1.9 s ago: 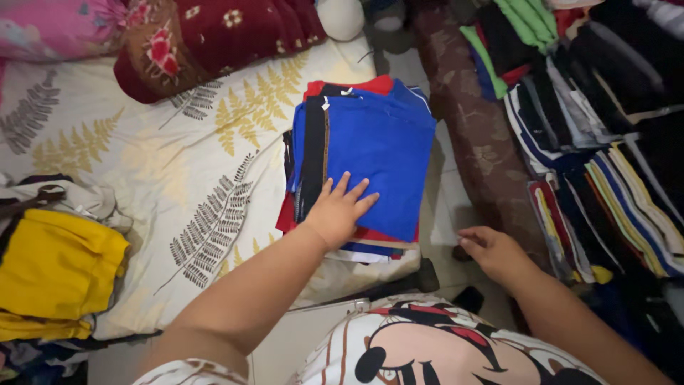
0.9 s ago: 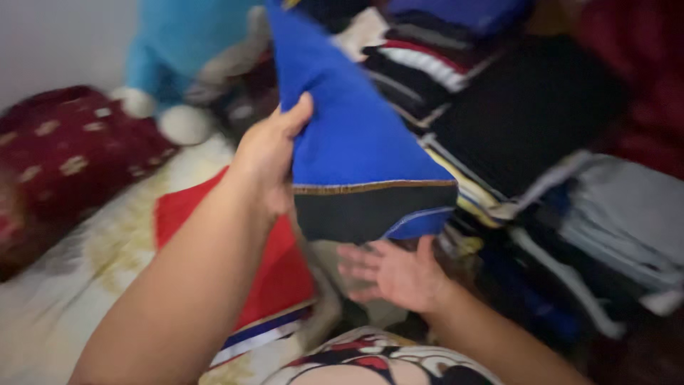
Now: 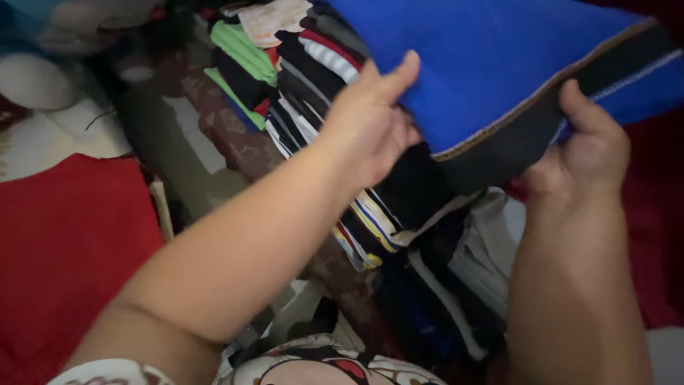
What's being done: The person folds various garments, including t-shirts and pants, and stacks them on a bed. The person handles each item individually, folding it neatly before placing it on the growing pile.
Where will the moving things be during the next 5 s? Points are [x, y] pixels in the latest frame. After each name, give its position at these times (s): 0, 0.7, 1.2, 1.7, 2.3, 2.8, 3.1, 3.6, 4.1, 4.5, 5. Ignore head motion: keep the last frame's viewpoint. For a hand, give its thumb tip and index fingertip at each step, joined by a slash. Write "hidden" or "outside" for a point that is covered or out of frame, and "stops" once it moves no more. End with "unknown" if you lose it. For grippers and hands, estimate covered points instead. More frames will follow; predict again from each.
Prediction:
blue polo shirt with black panel: [502, 75] [434, 129] [428, 137] [405, 138] stops
bright red shirt with black trim: [69, 251] [69, 251] [69, 251] [69, 251] [69, 251] [69, 251] [69, 251] [69, 251] [69, 251] [9, 277] [14, 205]
left hand: [406, 69]/[419, 54] [395, 185]/[375, 172] [377, 198]/[361, 184] [172, 228]/[143, 203] [168, 317]/[171, 253] [185, 299]/[193, 263] [186, 289]/[187, 250] [199, 287]/[197, 251] [189, 282]/[201, 252] [183, 288]/[193, 258] [99, 172]/[102, 148]
right hand: [560, 94]/[541, 76] [460, 171]/[479, 151] [452, 177]/[473, 163] [462, 182]/[512, 168] [328, 193]/[344, 167] [298, 207]/[303, 186] [290, 212]/[293, 192] [290, 220]/[292, 203] [294, 224]/[294, 210] [304, 220]/[303, 209] [307, 221]/[304, 214]

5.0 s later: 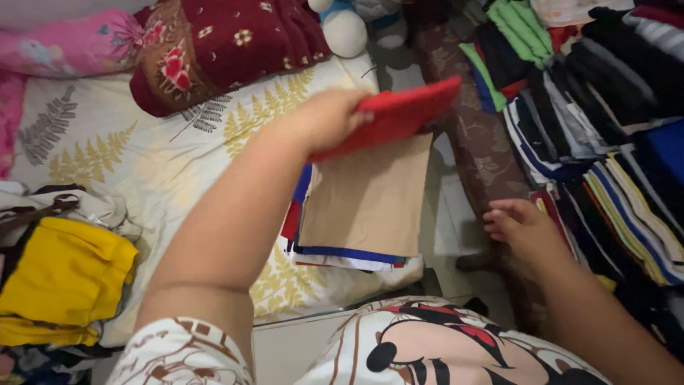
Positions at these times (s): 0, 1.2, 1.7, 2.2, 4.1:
bright red shirt with black trim: [390, 115] [511, 207] outside outside outside
left hand: [368, 120]/[371, 103] [478, 123]/[487, 125] [653, 129]/[656, 95] outside/[659, 188] [364, 259]/[367, 217]
right hand: [496, 214]/[492, 207] [598, 252]/[572, 233] outside outside [649, 198]/[679, 180]

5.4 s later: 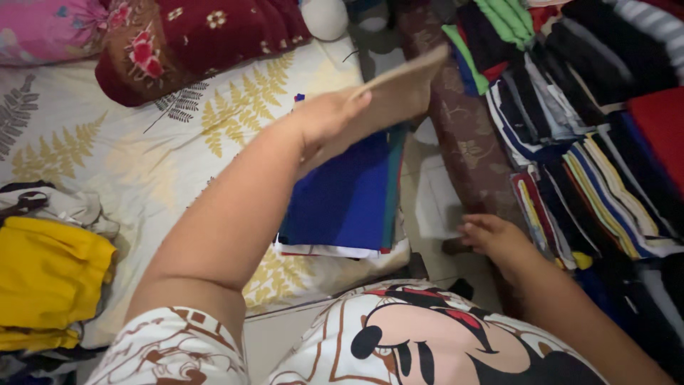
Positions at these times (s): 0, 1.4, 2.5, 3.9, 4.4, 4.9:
beige shirt: [379, 105] [561, 234] outside [683, 116] stops
left hand: [371, 97]/[370, 94] [494, 163]/[519, 162] [637, 192]/[622, 168] [475, 187]/[471, 178] [359, 214]/[361, 175] [362, 233]/[372, 196]
right hand: [469, 228]/[465, 220] outside outside outside [633, 180]/[660, 163] [463, 223]/[464, 208]

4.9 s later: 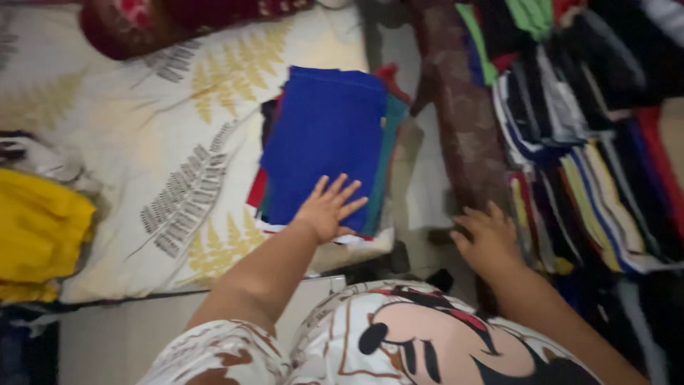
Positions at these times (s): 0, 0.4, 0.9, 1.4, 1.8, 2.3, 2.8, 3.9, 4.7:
dark blue shirt with yellow collar: [326, 148] [326, 148] [326, 148] [377, 113] [524, 85] [545, 212] outside outside outside
left hand: [351, 235]/[366, 197] [347, 233]/[364, 202] [337, 223]/[358, 202] [375, 140]/[378, 125] [514, 25]/[513, 34] [473, 120]/[486, 151] outside [642, 221]/[630, 223] [420, 198]/[415, 196]
right hand: [456, 236]/[459, 220] [457, 239]/[459, 224] [458, 248]/[459, 234] [454, 247]/[453, 238] [476, 234]/[457, 231] [567, 252]/[549, 229] outside outside outside

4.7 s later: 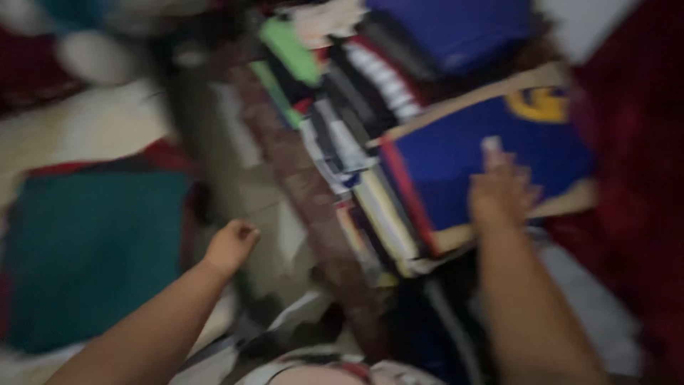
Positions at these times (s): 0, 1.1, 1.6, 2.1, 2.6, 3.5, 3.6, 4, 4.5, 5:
teal and charcoal shirt: [96, 251] [96, 251] [149, 228] [122, 176] [260, 208] [587, 145] [557, 146] [513, 162] [505, 160] [504, 164]
left hand: [258, 231]/[255, 230] [159, 293]/[182, 265] [182, 284]/[197, 256] [123, 138]/[165, 152] [208, 119]/[273, 154] [442, 120]/[477, 129] [445, 141]/[470, 150] [451, 215]/[444, 208] [452, 228]/[442, 225] [327, 222]/[324, 220]
right hand: [476, 178]/[497, 148] [307, 285]/[304, 264] [315, 293]/[312, 273] [315, 286]/[313, 276] [375, 274]/[314, 262] outside [668, 160]/outside [588, 180]/[608, 171] [583, 176]/[607, 168] [540, 214]/[593, 200]

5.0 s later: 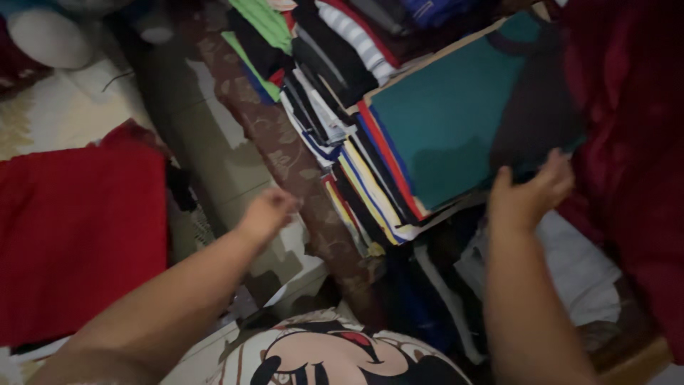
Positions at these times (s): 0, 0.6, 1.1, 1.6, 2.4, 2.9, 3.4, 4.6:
crimson red shirt: [80, 241] [80, 241] [80, 241] [117, 227] [117, 132] [244, 189] [355, 239] [495, 118]
left hand: [291, 203]/[289, 201] [169, 298]/[153, 248] [155, 299]/[167, 267] [155, 281]/[165, 250] [93, 46]/[138, 51] [164, 95]/[226, 129] [254, 150]/[291, 164] [445, 194]/[410, 171]
right hand: [504, 170]/[554, 149] [329, 228]/[330, 206] [291, 260]/[287, 238] [299, 267]/[297, 253] [294, 255]/[289, 252] [341, 252]/[315, 233] [461, 246]/[447, 209] [583, 105]/[616, 83]

